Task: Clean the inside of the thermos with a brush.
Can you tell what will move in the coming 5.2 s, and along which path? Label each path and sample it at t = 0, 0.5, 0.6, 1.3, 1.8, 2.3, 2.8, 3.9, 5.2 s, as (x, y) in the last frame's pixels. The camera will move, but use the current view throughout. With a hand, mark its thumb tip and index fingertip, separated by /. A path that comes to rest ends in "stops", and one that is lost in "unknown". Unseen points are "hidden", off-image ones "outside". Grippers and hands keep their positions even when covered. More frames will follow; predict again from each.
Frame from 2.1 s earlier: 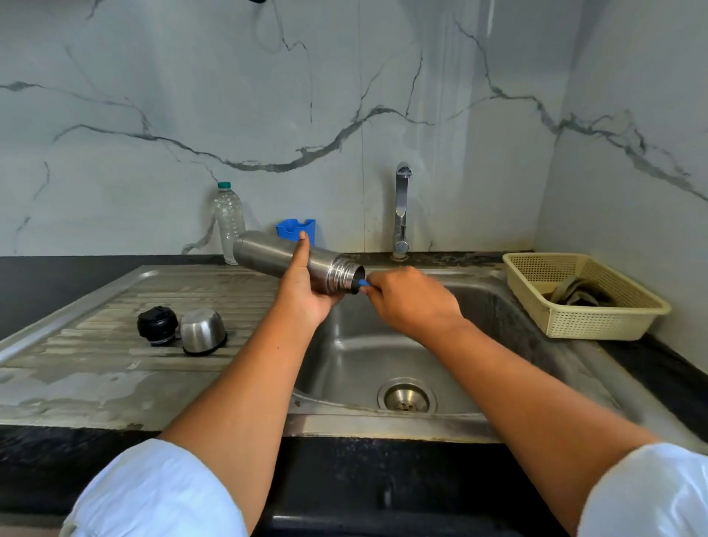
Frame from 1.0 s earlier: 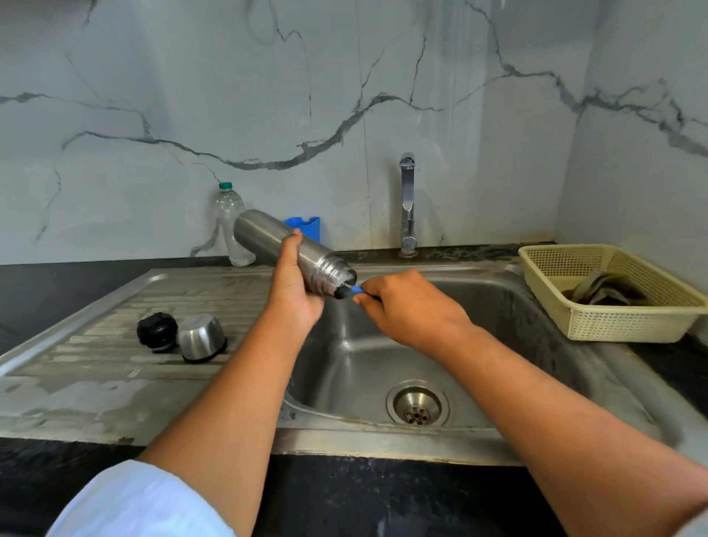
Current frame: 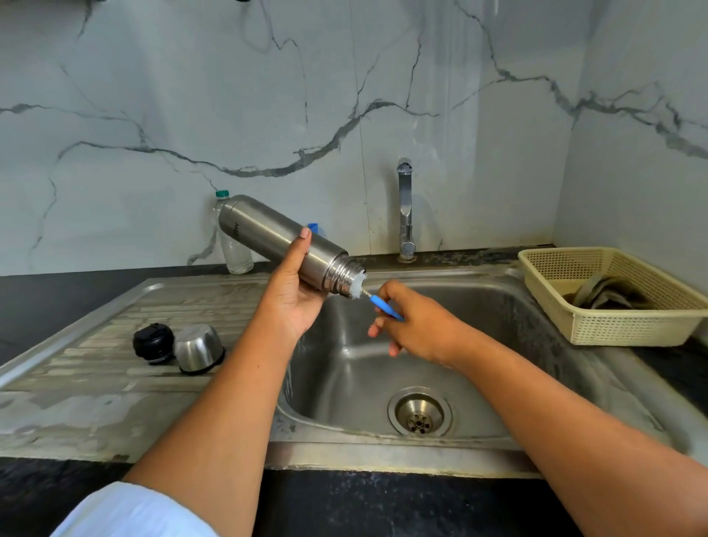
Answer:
stainless steel thermos: (289, 245) (312, 243) (307, 246) (251, 257) (240, 264) (257, 257) (251, 248) (277, 249) (295, 249)
blue and white bottle brush: (366, 293) (370, 292) (368, 298) (355, 299) (348, 306) (359, 316) (359, 302) (351, 298) (360, 296)
left hand: (315, 235)/(318, 238) (325, 244)/(328, 247) (325, 241)/(330, 246) (279, 236)/(281, 252) (267, 239)/(268, 255) (276, 239)/(292, 250) (276, 231)/(277, 245) (302, 231)/(300, 245) (309, 220)/(325, 243)
right hand: (378, 316)/(375, 312) (374, 295)/(368, 316) (366, 303)/(361, 314) (366, 301)/(364, 304) (358, 307)/(371, 333) (367, 313)/(365, 341) (367, 304)/(388, 326) (346, 328)/(364, 325) (360, 299)/(367, 300)

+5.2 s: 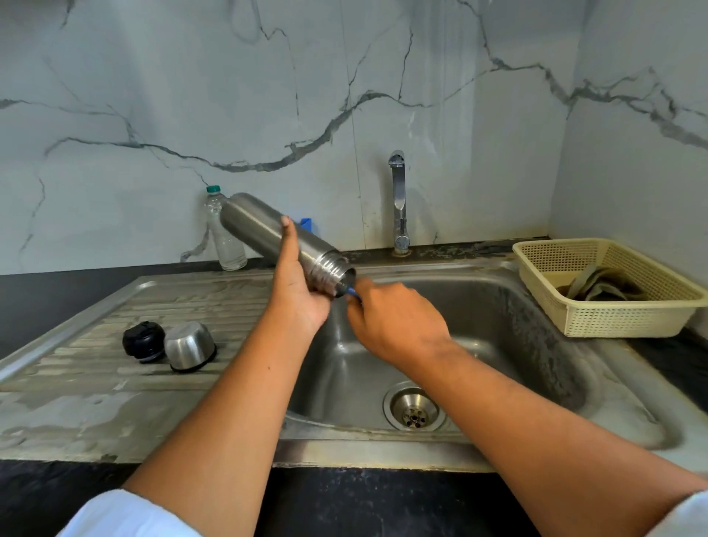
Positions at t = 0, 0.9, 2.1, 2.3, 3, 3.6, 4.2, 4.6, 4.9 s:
stainless steel thermos: (285, 244) (288, 237) (284, 242) (271, 241) (274, 237) (288, 235) (262, 251) (255, 234) (254, 235)
left hand: (298, 214)/(316, 237) (305, 226)/(323, 243) (297, 221)/(316, 235) (282, 220)/(306, 236) (286, 218)/(310, 234) (302, 218)/(326, 234) (280, 220)/(299, 239) (283, 214)/(303, 227) (276, 215)/(302, 228)
right hand: (351, 294)/(358, 294) (342, 294)/(350, 310) (338, 318)/(355, 303) (343, 296)/(359, 308) (355, 293)/(370, 315) (353, 289)/(360, 305) (363, 296)/(382, 319) stops

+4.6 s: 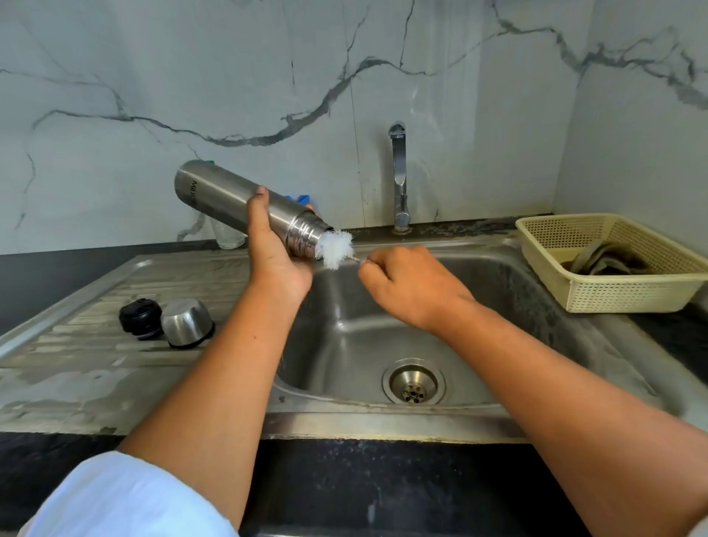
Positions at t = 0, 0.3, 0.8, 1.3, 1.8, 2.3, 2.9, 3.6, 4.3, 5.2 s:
stainless steel thermos: (250, 208) (249, 209) (287, 194) (305, 229) (258, 212) (282, 215) (315, 218) (282, 217) (263, 214) (282, 235)
blue and white bottle brush: (348, 257) (347, 257) (360, 261) (372, 265) (347, 260) (365, 257) (384, 255) (353, 262) (349, 260) (350, 272)
left hand: (279, 186)/(300, 201) (272, 187)/(299, 202) (311, 183)/(336, 201) (305, 190)/(325, 217) (270, 186)/(296, 201) (289, 189)/(312, 206) (308, 198)/(335, 226) (293, 195)/(317, 212) (268, 190)/(297, 204) (295, 193)/(313, 222)
right hand: (366, 264)/(382, 292) (362, 265)/(379, 294) (361, 250)/(372, 274) (367, 265)/(381, 277) (362, 266)/(381, 290) (345, 267)/(357, 292) (378, 253)/(391, 258) (354, 267)/(369, 286) (363, 266)/(382, 291) (350, 275)/(368, 293)

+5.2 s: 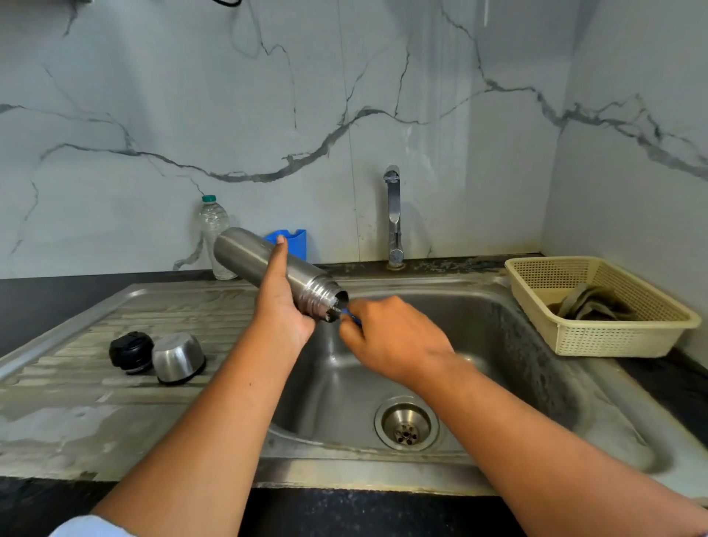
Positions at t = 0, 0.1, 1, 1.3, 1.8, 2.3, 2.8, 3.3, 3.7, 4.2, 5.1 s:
stainless steel thermos: (279, 272) (258, 266) (268, 247) (283, 250) (307, 264) (282, 264) (261, 257) (308, 270) (274, 269) (266, 267) (272, 264)
blue and white bottle brush: (344, 312) (337, 306) (336, 302) (347, 303) (364, 303) (349, 310) (338, 307) (372, 300) (352, 302) (339, 301) (343, 305)
left hand: (292, 233)/(309, 260) (270, 235)/(285, 253) (279, 228)/(303, 240) (295, 232)/(316, 244) (299, 228)/(315, 254) (294, 241)/(306, 253) (272, 236)/(294, 247) (302, 238)/(319, 268) (283, 236)/(302, 256) (267, 238)/(291, 250) (268, 240)/(297, 248)
right hand: (344, 315)/(361, 333) (351, 313)/(372, 337) (348, 309)/(355, 336) (351, 305)/(359, 331) (363, 305)/(370, 308) (348, 314)/(364, 337) (348, 311)/(367, 339) (373, 301)/(383, 297) (364, 308)/(363, 306) (343, 315)/(359, 315) (347, 317)/(351, 312)

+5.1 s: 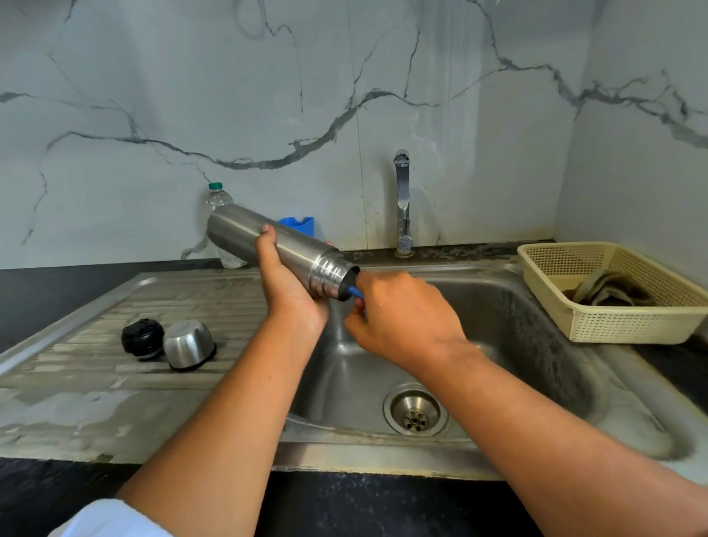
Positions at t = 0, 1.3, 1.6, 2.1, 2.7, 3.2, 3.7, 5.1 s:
stainless steel thermos: (281, 250) (277, 238) (265, 241) (256, 233) (280, 236) (306, 247) (279, 236) (224, 236)
blue and white bottle brush: (354, 291) (345, 291) (331, 292) (335, 286) (341, 291) (363, 283) (344, 287) (340, 289)
left hand: (277, 225)/(306, 234) (286, 212)/(306, 233) (269, 221)/(301, 235) (257, 212)/(293, 226) (282, 219)/(313, 234) (298, 211)/(322, 239) (291, 216)/(318, 233) (249, 216)/(243, 236)
right hand: (358, 302)/(362, 298) (358, 302)/(358, 319) (353, 300)/(345, 324) (361, 295)/(358, 324) (353, 296)/(348, 322) (373, 289)/(381, 305) (366, 294)/(363, 322) (379, 305)/(364, 289)

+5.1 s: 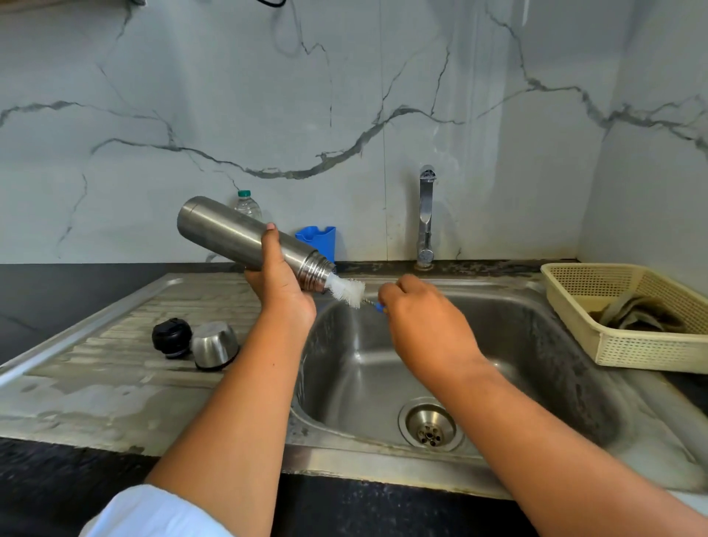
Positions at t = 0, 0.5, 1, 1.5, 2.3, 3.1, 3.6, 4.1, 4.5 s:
stainless steel thermos: (254, 242) (246, 248) (256, 231) (253, 240) (236, 247) (241, 254) (248, 261) (231, 258) (241, 244)
blue and white bottle brush: (364, 299) (358, 295) (367, 296) (361, 295) (366, 302) (374, 302) (371, 291) (382, 294) (369, 308)
left hand: (279, 224)/(271, 244) (263, 226)/(274, 239) (279, 217)/(277, 232) (266, 218)/(284, 227) (251, 225)/(272, 235) (257, 230)/(273, 243) (259, 234)/(276, 248) (247, 230)/(265, 241) (253, 222)/(276, 231)
right hand: (402, 317)/(387, 301) (367, 298)/(377, 322) (385, 317)/(390, 306) (377, 297)/(378, 319) (378, 299)/(382, 312) (383, 303)/(382, 308) (392, 318)/(387, 315) (389, 291)/(395, 303) (371, 309)/(382, 341)

